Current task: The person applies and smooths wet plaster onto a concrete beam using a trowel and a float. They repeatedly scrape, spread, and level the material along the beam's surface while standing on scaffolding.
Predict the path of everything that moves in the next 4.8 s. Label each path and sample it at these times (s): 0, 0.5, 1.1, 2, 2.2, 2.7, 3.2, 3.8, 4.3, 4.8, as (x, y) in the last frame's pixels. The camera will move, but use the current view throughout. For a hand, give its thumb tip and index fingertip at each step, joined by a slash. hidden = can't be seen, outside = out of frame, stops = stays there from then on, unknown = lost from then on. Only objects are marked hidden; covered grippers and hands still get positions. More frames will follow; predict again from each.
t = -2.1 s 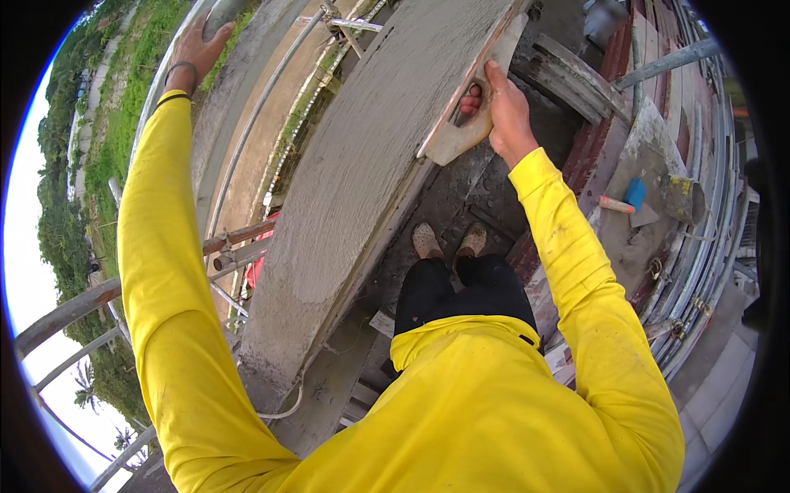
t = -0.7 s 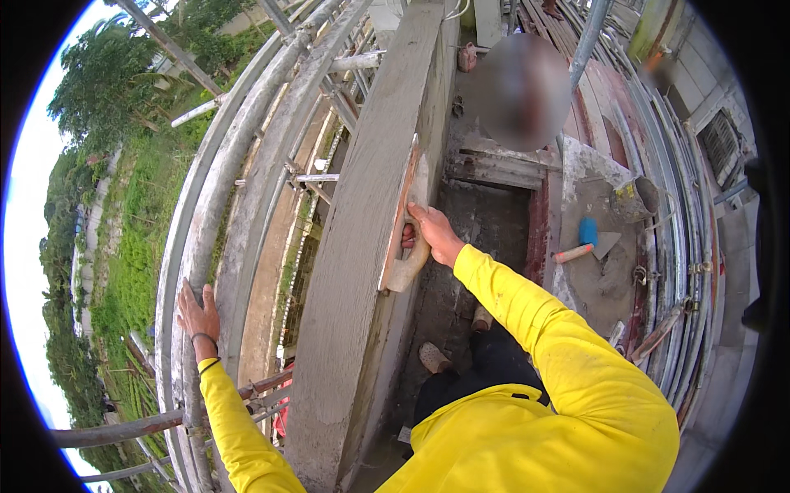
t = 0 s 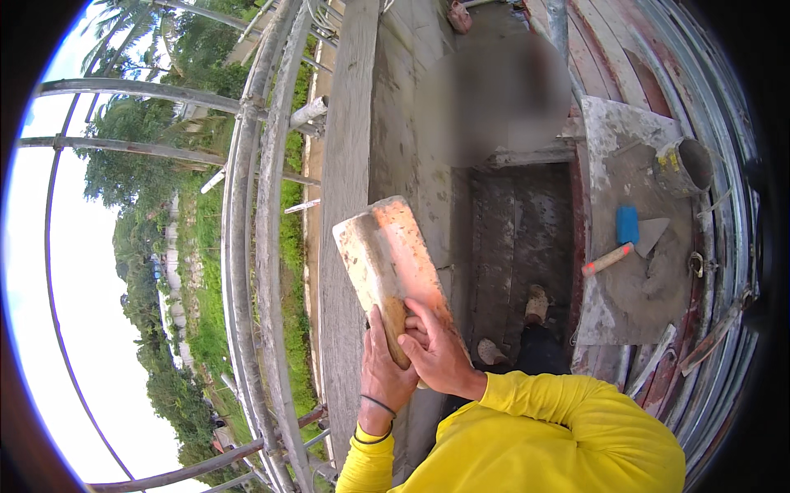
orange plastering float: (393, 281) (337, 304) (322, 256) (343, 218) (343, 264) (344, 342) (345, 241) (347, 179) (324, 199) (350, 207)
left hand: (413, 349)/(368, 308) (328, 327)/(311, 305) (308, 266)/(295, 248) (329, 226)/(320, 205) (332, 272)/(320, 249) (335, 364)/(322, 343) (328, 243)/(316, 224) (335, 178)/(327, 160) (314, 207)/(305, 187) (340, 219)/(332, 192)
right hand: (400, 340)/(409, 303) (497, 309)/(482, 284) (627, 312)/(626, 305) (609, 286)/(606, 279) (621, 298)/(618, 292) (608, 275)/(603, 270) (556, 223)/(550, 219) (539, 252)/(536, 245) (601, 293)/(600, 285) (588, 25)/(606, 6)

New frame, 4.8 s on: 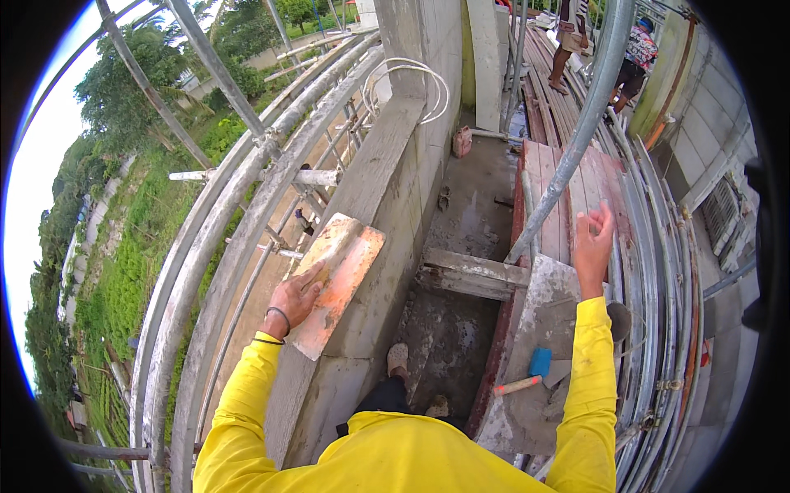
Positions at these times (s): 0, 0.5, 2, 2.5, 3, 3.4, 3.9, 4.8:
orange plastering float: (331, 281) (378, 201) (385, 166) (330, 293) (303, 339) (335, 246) (336, 234) (208, 315)
left hand: (319, 287)/(321, 261) (370, 198)/(372, 180) (386, 158)/(383, 147) (326, 307)/(324, 281) (293, 357)/(287, 328) (328, 244)/(323, 222) (329, 231)/(328, 211) (221, 317)/(199, 301)
right hand: (580, 216)/(601, 203) (604, 105)/(625, 118) (603, 100)/(637, 113) (612, 104)/(647, 120) (614, 101)/(645, 113) (603, 96)/(635, 105) (598, 99)/(634, 106) (616, 326)/(618, 321)

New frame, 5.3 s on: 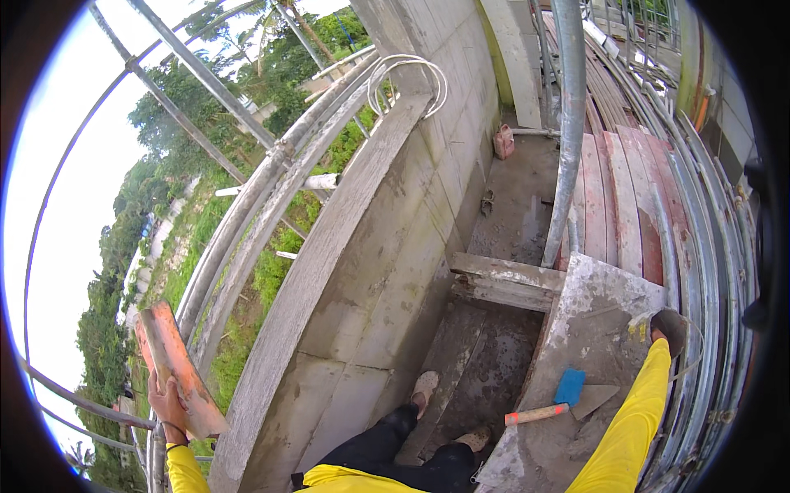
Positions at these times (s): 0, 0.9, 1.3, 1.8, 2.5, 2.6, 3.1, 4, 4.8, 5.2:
orange plastering float: (176, 370) (222, 354) (241, 332) (263, 311) (342, 235) (342, 235) (342, 246) (386, 182) (389, 193) (329, 280)
blue sponge: (569, 387) (576, 384) (568, 328) (334, 191) (437, 262) (457, 281) (545, 436) outside outside (538, 480)
left hand: (170, 378)/(158, 365) (214, 367)/(202, 353) (235, 347)/(226, 333) (258, 334)/(250, 309) (334, 244)/(340, 225) (336, 238)/(341, 220) (332, 242)/(337, 223) (380, 164)/(384, 152) (384, 179)/(386, 165) (321, 270)/(323, 248)
right hand: (651, 325)/(650, 328) (589, 365)/(599, 360) (612, 310)/(592, 310) (355, 167)/(362, 178) (499, 236)/(503, 248) (517, 261)/(519, 273) (581, 415)/(579, 420) outside (566, 482)/(565, 486) (565, 458)/(564, 461)

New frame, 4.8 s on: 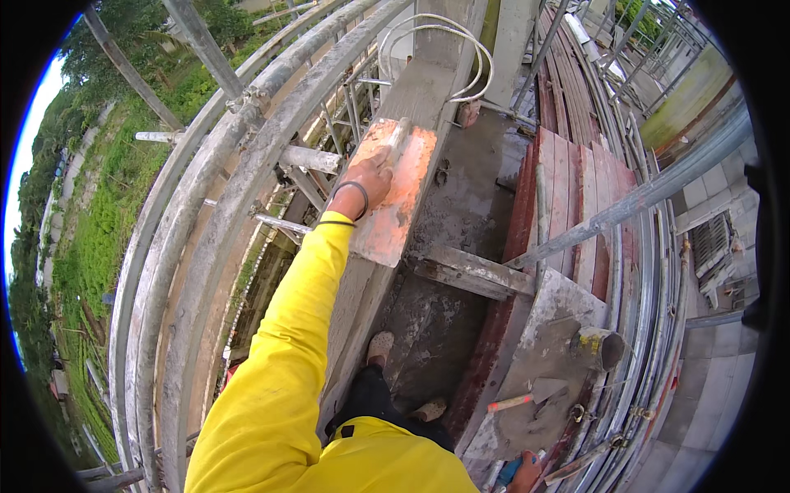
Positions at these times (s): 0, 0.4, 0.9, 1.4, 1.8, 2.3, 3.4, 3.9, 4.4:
orange plastering float: (386, 187) (323, 303) (373, 184) (275, 380) (339, 283) (334, 304) (255, 424) (252, 429) (295, 376)
blue sponge: (510, 470) (509, 451) (508, 464) (494, 447) (499, 452) (497, 443) (492, 422) (481, 409) (479, 398)
left hand: (388, 172)/(385, 149) (314, 294)/(311, 261) (373, 169)/(369, 149) (266, 384)/(257, 354) (329, 281)/(328, 248) (323, 296)/(320, 263) (251, 429)/(230, 404) (253, 442)/(227, 417) (293, 379)/(274, 349)
right hand: (525, 450)/(523, 452) (522, 432)/(520, 434) (525, 443)/(522, 445) (507, 427)/(499, 428) (512, 432)/(503, 432) (511, 428)/(499, 427) (495, 408)/(487, 405) (483, 396)/(475, 392) (477, 384)/(470, 382)

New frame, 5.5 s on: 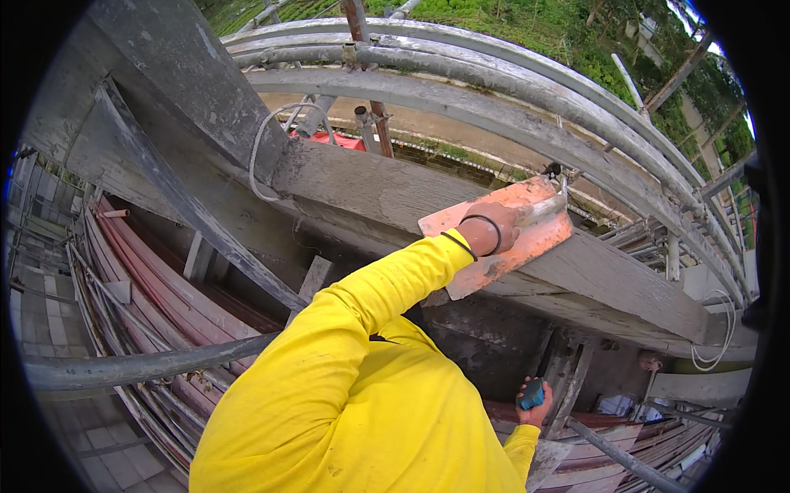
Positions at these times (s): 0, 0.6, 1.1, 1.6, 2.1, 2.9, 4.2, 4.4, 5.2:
orange plastering float: (504, 230) (372, 196) (348, 189) (354, 199) (318, 183) (332, 199) (359, 203) (317, 208) (424, 224)
blue sponge: (532, 394) (520, 415) (524, 418) (518, 417) (528, 360) (533, 280) (510, 409) (510, 413) (527, 401)
left hand: (509, 231)/(518, 205) (370, 188)/(371, 158) (351, 184)/(350, 153) (346, 191)/(346, 158) (308, 182)/(297, 151) (337, 197)/(335, 164) (352, 202)/(351, 167) (320, 205)/(320, 170) (425, 221)/(425, 187)
right hand: (546, 383)/(538, 379) (536, 409)/(531, 403) (540, 410)/(536, 403) (535, 409)/(530, 403) (531, 345)/(533, 331) (543, 257)/(545, 252) (526, 399)/(525, 396) (526, 401)/(524, 398) (542, 389)/(538, 389)

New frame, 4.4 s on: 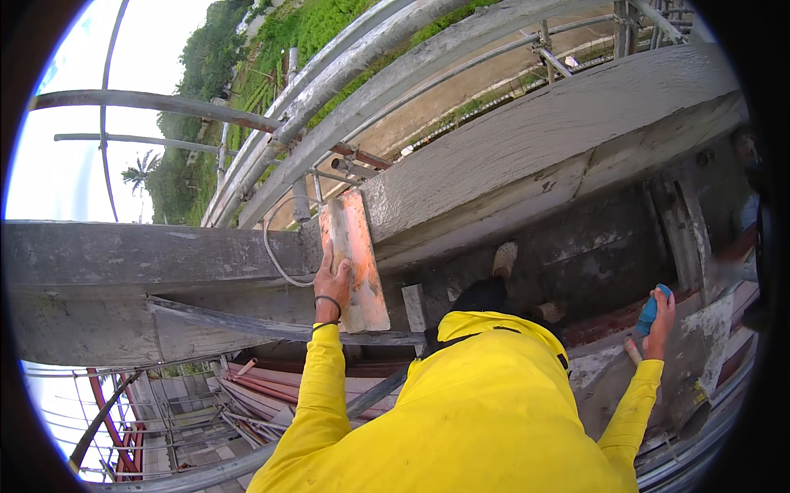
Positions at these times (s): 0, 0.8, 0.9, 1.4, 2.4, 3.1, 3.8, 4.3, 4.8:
orange plastering float: (352, 259) (430, 207) (404, 229) (427, 204) (355, 252) (352, 258) (360, 254) (356, 245) (384, 186)
blue sponge: (650, 311) (661, 287) (676, 295) (667, 268) (654, 282) (648, 312) (648, 298) (653, 326) (653, 319)
left hand: (351, 255)/(333, 232) (426, 205)/(406, 179) (400, 227)/(381, 201) (424, 204)/(410, 172) (353, 247)/(335, 230) (352, 254)/(330, 237) (360, 251)/(341, 226) (359, 250)/(349, 229) (372, 205)/(368, 173)
right hand: (658, 289)/(656, 285) (666, 265)/(664, 267) (681, 274)/(679, 276) (667, 255)/(666, 248) (653, 261)/(653, 258) (649, 289)/(648, 284) (652, 277)/(651, 272) (658, 307)/(660, 300) (657, 302)/(659, 296)

